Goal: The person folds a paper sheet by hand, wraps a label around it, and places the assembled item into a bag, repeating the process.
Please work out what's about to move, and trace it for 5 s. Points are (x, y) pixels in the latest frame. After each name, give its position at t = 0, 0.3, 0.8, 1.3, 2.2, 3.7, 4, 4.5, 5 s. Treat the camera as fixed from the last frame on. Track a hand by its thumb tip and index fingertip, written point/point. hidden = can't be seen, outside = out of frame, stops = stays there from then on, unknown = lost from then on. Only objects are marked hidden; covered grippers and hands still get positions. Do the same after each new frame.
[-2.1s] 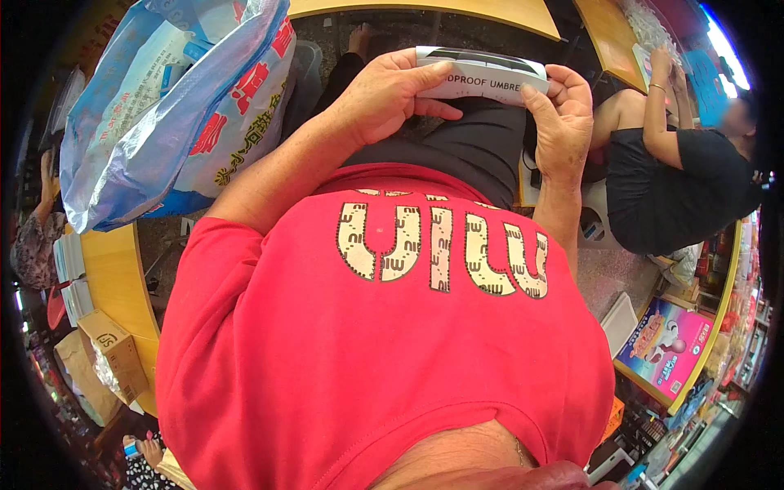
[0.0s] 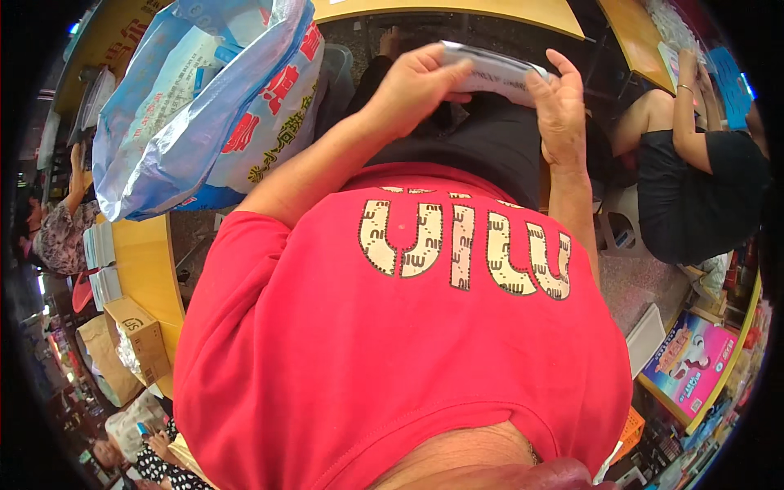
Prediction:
rolled umbrella label sleeve: (492, 71) (488, 80) (362, 47) hidden hidden hidden hidden hidden hidden
white printed umbrella label sheet: hidden hidden outside outside outside (474, 46) (489, 58) (491, 59) (517, 63)
left hand: (470, 65)/(481, 61) (481, 89)/(480, 97) (308, 16)/(318, 25) (167, 60)/(168, 82) outside (386, 62)/(392, 84) (407, 81)/(410, 107) (419, 101)/(422, 124) (423, 73)/(421, 86)
right hand: (533, 72)/(539, 54) (508, 60)/(533, 46) (490, 51)/(481, 34) (463, 118)/(458, 116) (473, 115)/(462, 111) (536, 75)/(526, 63) (555, 76)/(545, 63) (559, 74)/(553, 61) (592, 67)/(588, 49)

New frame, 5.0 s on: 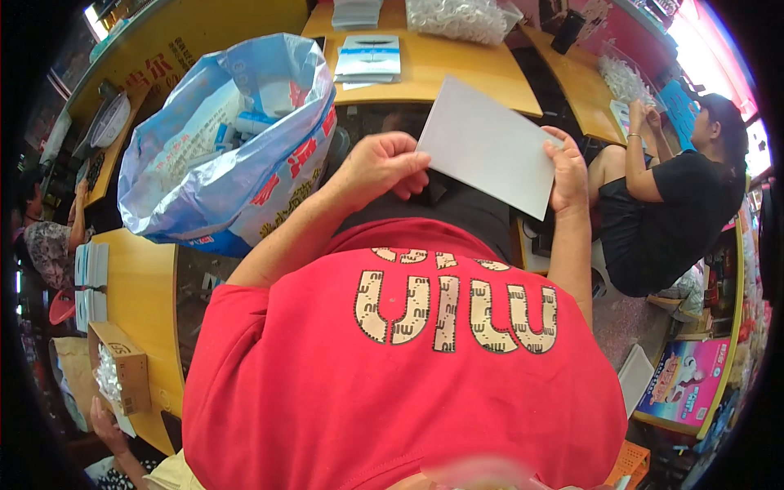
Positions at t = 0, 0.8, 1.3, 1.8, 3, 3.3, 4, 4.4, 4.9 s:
white printed umbrella label sheet: (490, 147) (453, 172) (451, 166) (453, 204) (453, 214) (452, 217) (459, 216) (457, 223) (469, 178)
left hand: (426, 155)/(423, 165) (439, 189)/(444, 197) (441, 185)/(444, 189) (431, 188)/(437, 191) (439, 199)/(440, 193) unknown
right hand: (546, 143)/(543, 129) (450, 196)/(448, 186) (451, 191)/(452, 182) (447, 192)/(447, 186) (447, 196)/(447, 192) (448, 195)/(447, 189) (454, 194)/(454, 195) (451, 199)/(452, 200) (452, 206)/(447, 204)

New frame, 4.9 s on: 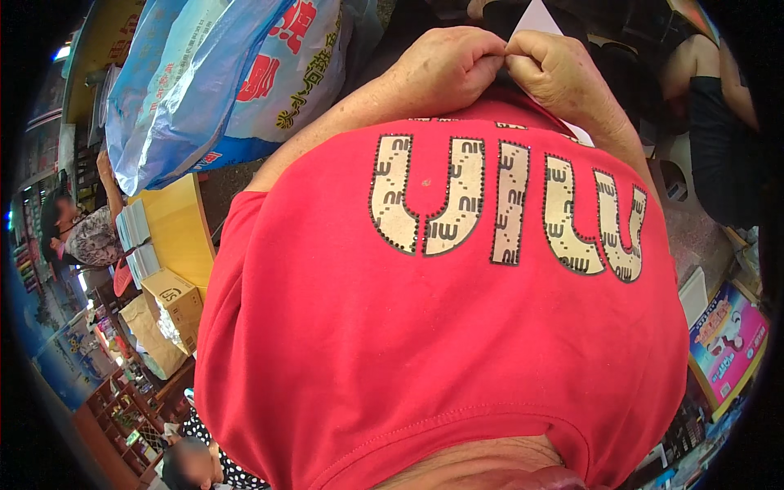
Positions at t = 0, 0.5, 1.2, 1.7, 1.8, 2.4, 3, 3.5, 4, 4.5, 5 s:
white printed umbrella label sheet: (537, 22) (529, 21) (519, 46) (506, 21) (518, 45) (560, 24) outside outside outside outside hidden
left hand: (498, 62)/(503, 55) (493, 53)/(495, 48) (488, 48)/(488, 43) (498, 54)/(497, 46) (493, 48)/(492, 45) outside outside outside outside outside outside
right hand: (517, 57)/(510, 54) (515, 48)/(514, 59) (531, 45)/(527, 55) (518, 47)/(520, 42) (533, 42)/(525, 40) (674, 27)/(670, 31) unknown

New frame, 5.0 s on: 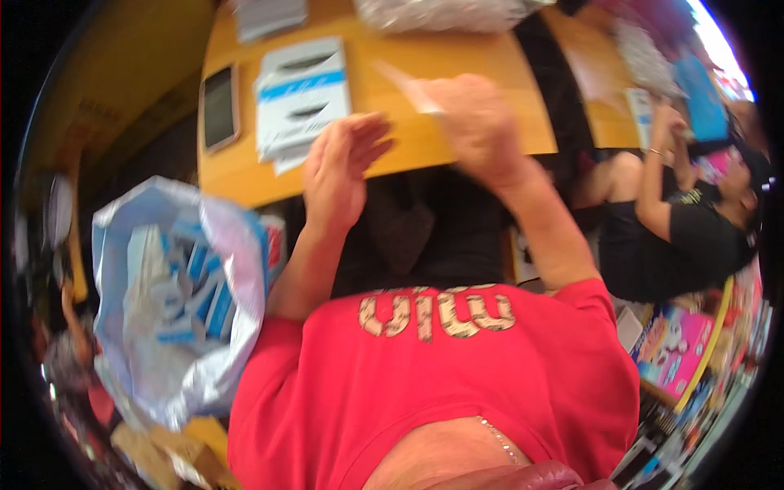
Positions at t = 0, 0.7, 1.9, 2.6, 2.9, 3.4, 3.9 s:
white printed umbrella label sheet: (410, 88) (421, 173) (445, 155) (452, 157) (454, 161) (450, 162) (439, 168)
left hand: (338, 128)/(365, 118) (402, 157)/(408, 134) (416, 162)/(425, 156) (416, 186)/(438, 167) (421, 203)/(434, 184) (439, 194)/(438, 175) (414, 168)/(427, 168)
right hand: (444, 109)/(431, 94) (459, 216)/(455, 208) (486, 161)/(480, 159) (494, 146)/(486, 137) (489, 147)/(482, 142) (486, 149)/(487, 149) (478, 154)/(477, 155)

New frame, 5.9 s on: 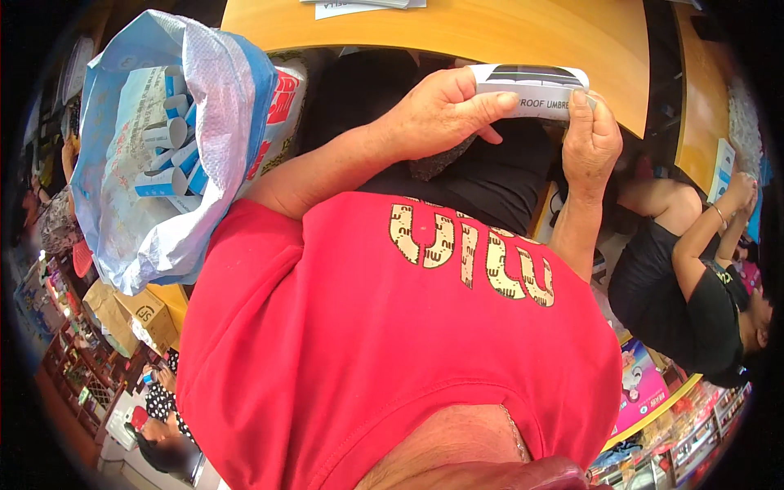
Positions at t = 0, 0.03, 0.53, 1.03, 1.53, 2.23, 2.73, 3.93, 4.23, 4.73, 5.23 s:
white printed umbrella label sheet: (530, 91) (532, 91) (530, 91) (530, 85) (541, 99) (550, 151) (522, 195) (522, 259) (543, 283) (552, 337) (544, 253)
left hand: (511, 104)/(528, 95) (511, 102)/(528, 95) (508, 97)/(525, 92) (499, 82)/(518, 78) (503, 103)/(526, 91) (518, 156)/(542, 133) (458, 183)/(488, 166) (435, 254)/(474, 238) (480, 276)/(498, 274) (507, 335)/(514, 330) (489, 257)/(498, 245)
right hand: (578, 93)/(577, 105) (578, 92)/(577, 104) (579, 93)/(580, 109) (575, 98)/(578, 105) (602, 119)/(615, 108) (618, 156)/(641, 133) (582, 213)/(627, 183) (594, 272)/(616, 247) (610, 294)/(628, 276) (613, 357)/(625, 333) (517, 289)/(621, 229)

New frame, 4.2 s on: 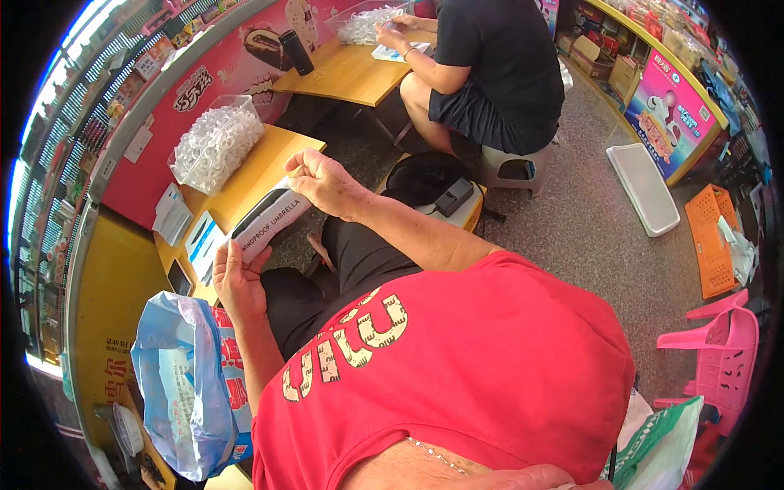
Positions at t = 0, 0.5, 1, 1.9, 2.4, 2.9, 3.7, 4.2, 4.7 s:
white printed umbrella label sheet: (205, 244) (205, 244) (205, 244) (205, 244) (205, 244) (203, 242) (263, 198) (254, 195) (246, 198)
left hand: (229, 244)/(237, 239) (223, 233)/(233, 232) (273, 249)/(278, 245) (131, 439)/(131, 434) (253, 272)/(249, 266) (225, 238)/(224, 242) (232, 210)/(242, 212) (251, 218)/(246, 211) (252, 221)/(235, 206)
right hand: (291, 181)/(289, 172) (295, 169)/(295, 165) (284, 236)/(292, 177) (344, 285)/(337, 284) (343, 277)/(339, 276) (338, 280)/(334, 283) (268, 202)/(261, 194) (272, 199)/(270, 183) (259, 212)/(257, 210)

